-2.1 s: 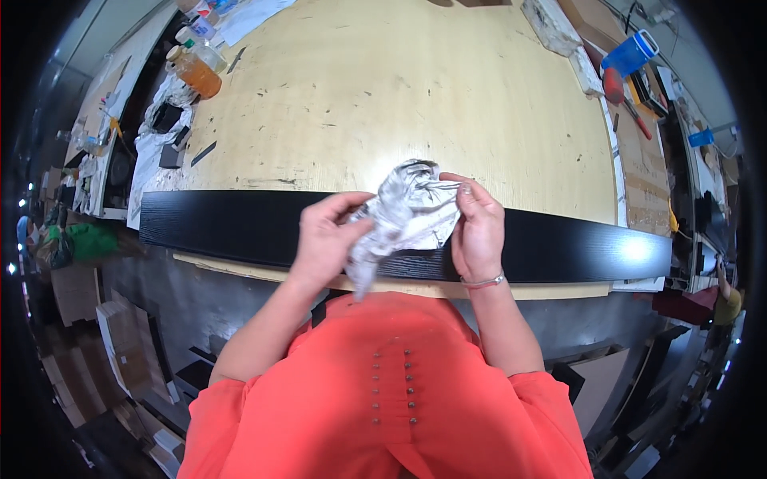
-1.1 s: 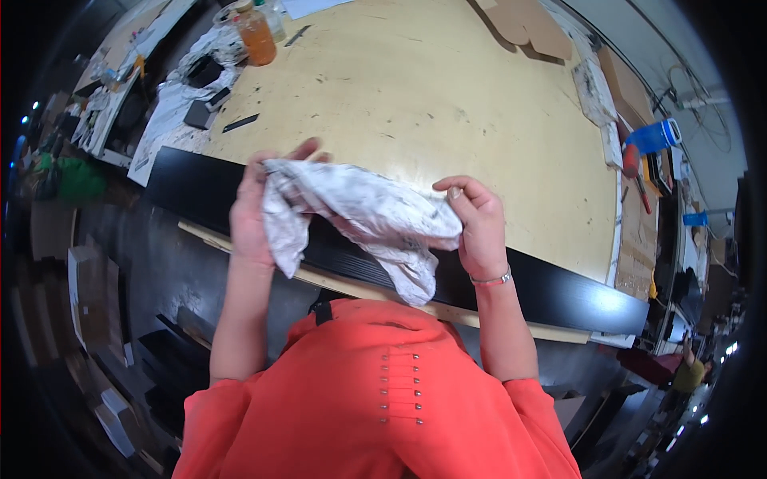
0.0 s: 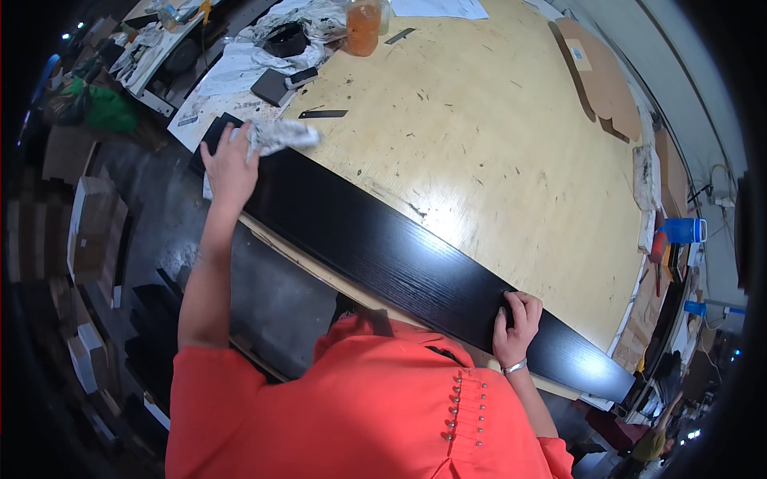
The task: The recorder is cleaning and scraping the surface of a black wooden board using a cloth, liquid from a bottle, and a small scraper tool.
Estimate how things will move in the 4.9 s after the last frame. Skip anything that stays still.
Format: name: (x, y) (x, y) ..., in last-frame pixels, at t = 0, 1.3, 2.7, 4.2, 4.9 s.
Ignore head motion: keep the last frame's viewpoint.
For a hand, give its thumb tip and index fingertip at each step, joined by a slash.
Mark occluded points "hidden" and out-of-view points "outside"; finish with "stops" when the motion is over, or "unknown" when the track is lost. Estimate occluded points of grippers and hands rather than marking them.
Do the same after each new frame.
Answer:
stained white cloth: (273, 137) (213, 128) (226, 164) (293, 221) (199, 170)
narrower black wooden board: (401, 254) (401, 254) (406, 239) (402, 245) (390, 247)
left hand: (254, 149)/(249, 125) (209, 157)/(202, 133) (239, 190)/(234, 189) (313, 244)/(302, 249) (206, 172)/(199, 174)
right hand: (505, 311)/(508, 296) (507, 309)/(509, 294) (512, 315)/(515, 296) (457, 257)/(467, 258) (458, 260)/(467, 259)

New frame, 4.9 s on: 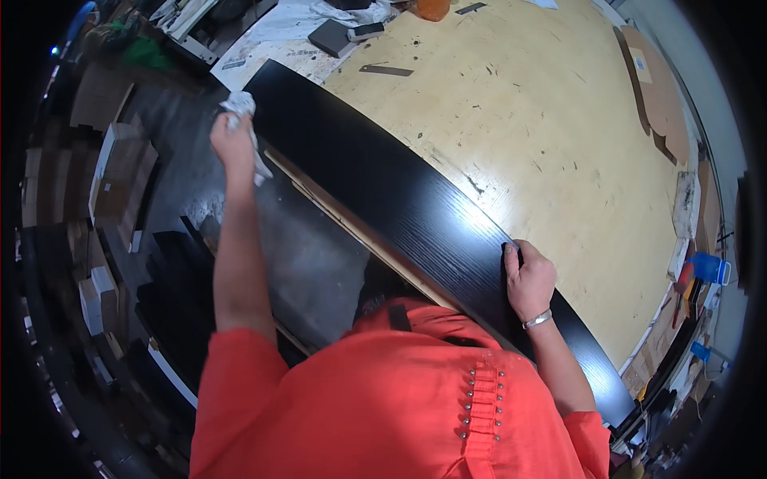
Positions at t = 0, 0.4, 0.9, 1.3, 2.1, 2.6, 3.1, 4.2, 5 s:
stained white cloth: (241, 113) (259, 116) (345, 173) (395, 194) (473, 277) (511, 303) (460, 272) (554, 330) (572, 298)
narrower black wooden board: (425, 222) (429, 220) (443, 228) (451, 233) (501, 281) (508, 288) (503, 282) (498, 269) (532, 309)
left hand: (248, 115)/(240, 118) (273, 134)/(265, 132) (357, 211)/(354, 211) (385, 222)/(382, 220) (460, 299)/(469, 295) (508, 324)/(504, 323) (467, 293)/(460, 296) (535, 333)/(542, 332) (559, 309)/(558, 309)
right hand: (507, 245)/(515, 246) (506, 245)/(514, 248) (504, 239)/(514, 254) (501, 234)/(510, 251) (582, 306)/(582, 303) (575, 304)/(570, 315) (576, 305)/(574, 316) (591, 310)/(593, 308) (527, 356)/(569, 335)

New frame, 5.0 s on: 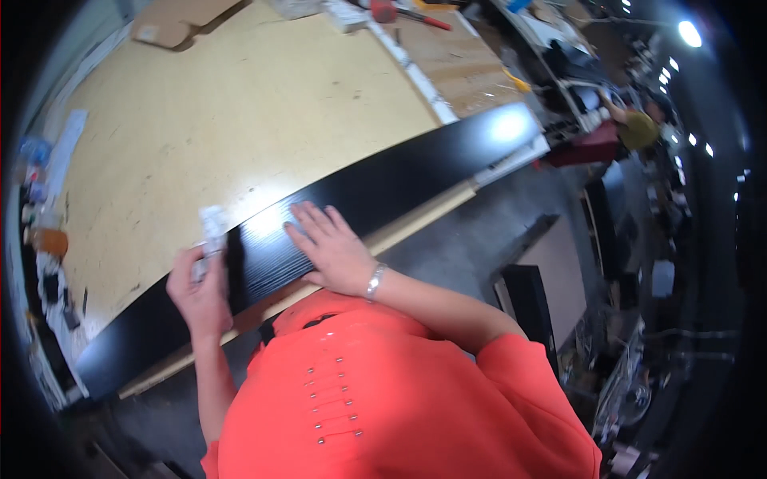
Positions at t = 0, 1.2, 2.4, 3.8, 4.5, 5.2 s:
stained white cloth: (211, 234) (139, 278) (184, 341) (85, 251) (365, 136) (450, 102)
narrower black wooden board: (294, 237) (341, 212) (210, 177) (287, 186) stops
left hand: (218, 252)/(215, 254) (134, 303)/(129, 289) (196, 355)/(183, 350) (90, 260)/(80, 261) (278, 190)/(278, 174) (243, 238)/(246, 230)
right hand: (308, 277)/(290, 223) (316, 259)/(288, 229) (292, 104)/(315, 103) (383, 197)/(378, 173) (341, 154)/(326, 139) (443, 102)/(454, 89)

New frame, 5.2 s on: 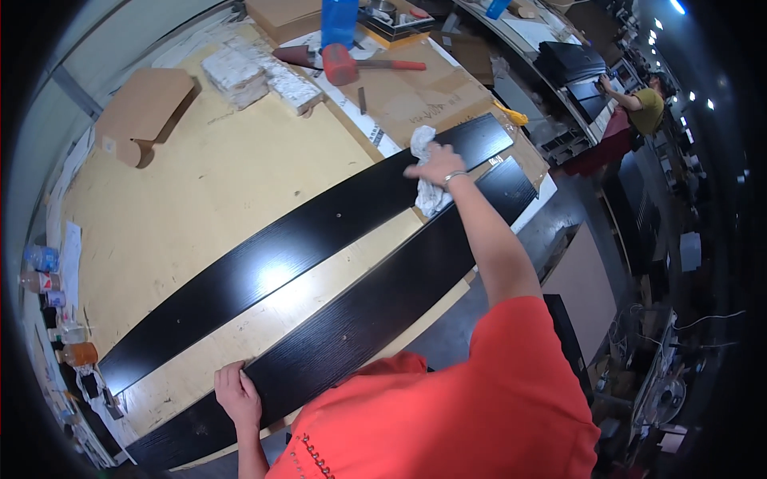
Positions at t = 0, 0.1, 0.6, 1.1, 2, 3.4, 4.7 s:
stained white cloth: (427, 168) (411, 178) (414, 173) (364, 168) (183, 425) (214, 429) (416, 244)
narrower black wooden board: (300, 245) (300, 245) (300, 245) (225, 257) (246, 200) stops
wider black wooden board: (354, 321) (354, 321) (354, 321) (354, 321) (232, 396) (210, 423) (313, 340)
left hand: (242, 373)/(243, 365) (241, 374)/(242, 366) (240, 377)/(240, 370) (253, 369)/(250, 363) (190, 418)/(177, 412) (219, 415)/(200, 397) (206, 404)/(204, 399)
right hand: (418, 172)/(429, 149) (407, 203)/(400, 156) (412, 206)/(362, 172) (367, 172)/(339, 155) (298, 308)/(314, 304) (256, 372)/(236, 343) (415, 266)/(423, 248)

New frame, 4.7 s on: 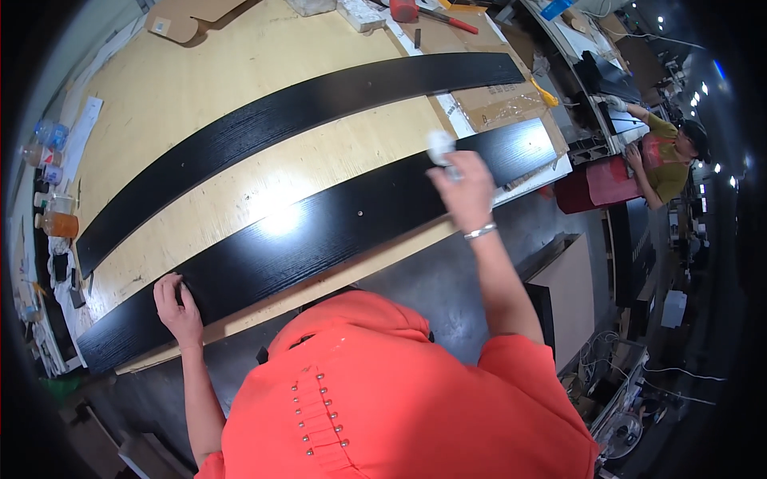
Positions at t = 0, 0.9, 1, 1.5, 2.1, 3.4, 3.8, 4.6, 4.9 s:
stained white cloth: (442, 152) (238, 273) (218, 279) (154, 322) (163, 324) (205, 311) (346, 298) (381, 273) (420, 253)
wider black wooden board: (314, 234) (383, 202) stops
small dark scraper blade: (91, 283) (91, 283) (91, 283) (91, 283) (101, 270) (115, 280) (339, 203) (360, 172) (378, 184)
left hand: (178, 286)/(178, 279) (220, 288)/(222, 287) (189, 303)/(192, 302) (93, 310)/(93, 308) (100, 277)/(102, 275) (121, 283)/(120, 282) (323, 210)/(326, 203) (340, 188)/(347, 179) (368, 191)/(368, 185)
right hand: (437, 172)/(448, 158) (242, 245)/(221, 224) (234, 239)/(217, 216) (153, 327)/(142, 316) (156, 324)/(144, 315) (171, 353)/(170, 349) (366, 279)/(355, 257) (389, 264)/(376, 248) (432, 230)/(429, 212)

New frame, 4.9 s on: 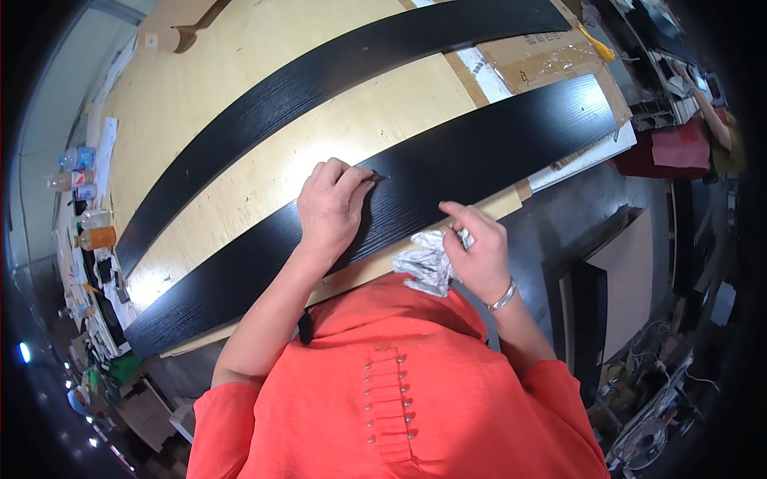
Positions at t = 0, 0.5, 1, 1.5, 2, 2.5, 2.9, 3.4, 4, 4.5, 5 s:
stained white cloth: (429, 260) (436, 255) (435, 257) (434, 257) (433, 256) (432, 255) (434, 254) (497, 164) (329, 229) (210, 280) (154, 342)
small dark scraper blade: (375, 177) (381, 180) (376, 179) (379, 181) hidden hidden hidden (329, 211) (173, 290) hidden hidden
left hand: (367, 184)/(366, 177) (373, 183)/(371, 182) (371, 186)/(368, 188) (371, 185)/(370, 185) (371, 188)/(372, 188) (369, 191)/(373, 190) (368, 182)/(369, 182) (328, 216)/(323, 213) (181, 291)/(178, 292) (153, 272)/(152, 268) (162, 341)/(169, 338)
right hand: (447, 230)/(443, 209) (449, 219)/(445, 194) (450, 219)/(444, 195) (449, 220)/(444, 196) (449, 219)/(444, 196) (448, 217)/(443, 196) (448, 216)/(443, 192) (516, 138)/(513, 108) (307, 250)/(275, 243) (215, 284)/(204, 284) (141, 343)/(140, 342)

